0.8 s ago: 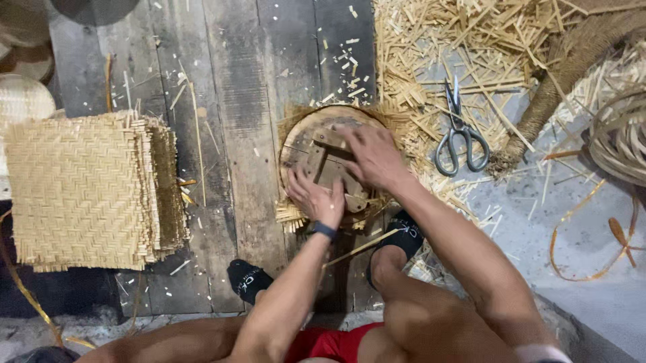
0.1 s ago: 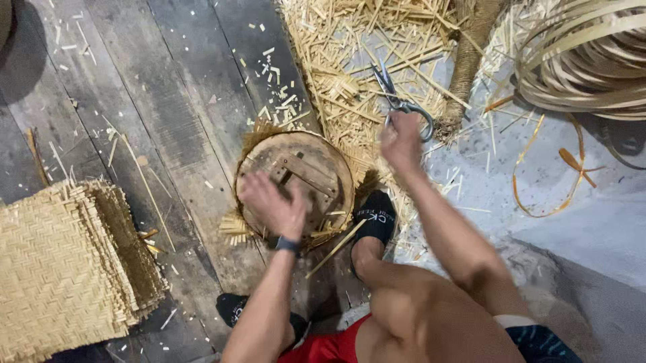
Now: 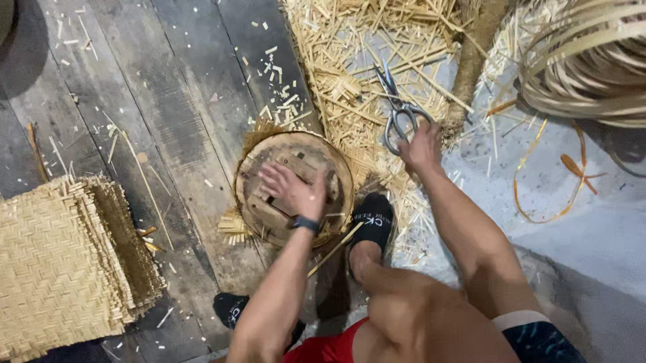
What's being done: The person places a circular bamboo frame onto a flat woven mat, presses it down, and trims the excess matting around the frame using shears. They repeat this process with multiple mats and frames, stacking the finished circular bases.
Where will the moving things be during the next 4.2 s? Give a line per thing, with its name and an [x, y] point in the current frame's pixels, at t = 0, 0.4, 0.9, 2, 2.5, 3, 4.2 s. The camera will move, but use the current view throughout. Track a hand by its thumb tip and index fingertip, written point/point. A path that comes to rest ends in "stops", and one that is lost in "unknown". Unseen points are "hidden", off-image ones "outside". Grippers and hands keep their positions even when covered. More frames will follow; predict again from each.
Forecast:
large metal shears: [398, 107] [416, 168] [394, 116] [351, 134] [338, 135] [347, 135] [331, 132]
round wooden mold with bamboo rim and mat: [294, 188] [284, 169] [284, 165] [293, 172] [291, 177] stops
left hand: [316, 169]/[266, 163] [321, 179]/[295, 149] [322, 175]/[295, 144] [327, 194]/[310, 152] [316, 212]/[318, 168] [303, 213]/[319, 178] [310, 223]/[303, 177]
right hand: [401, 139]/[420, 118] [423, 187]/[421, 176] [381, 128]/[397, 133] [356, 140]/[377, 128] [361, 144]/[371, 133] [366, 142]/[378, 137] [346, 141]/[360, 122]

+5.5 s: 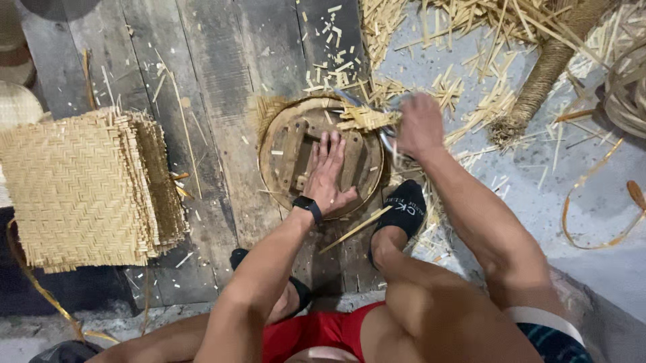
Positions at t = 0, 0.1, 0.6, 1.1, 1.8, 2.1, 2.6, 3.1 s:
large metal shears: [380, 119] [375, 116] [384, 119] [383, 117] [372, 116] [413, 110] [415, 105] [444, 156]
left hand: [354, 190]/[343, 137] [351, 191]/[342, 138] [334, 202]/[348, 154] [364, 173]/[327, 141] [352, 202]/[340, 155] [334, 211]/[337, 165] [341, 212]/[337, 174] [386, 105]/[382, 104]
right hand: [391, 131]/[412, 114] [394, 129]/[409, 117] [405, 125]/[413, 119] [401, 141]/[420, 132] [389, 126]/[406, 117] [419, 125]/[436, 125] [424, 120]/[430, 114] [446, 146]/[452, 148]

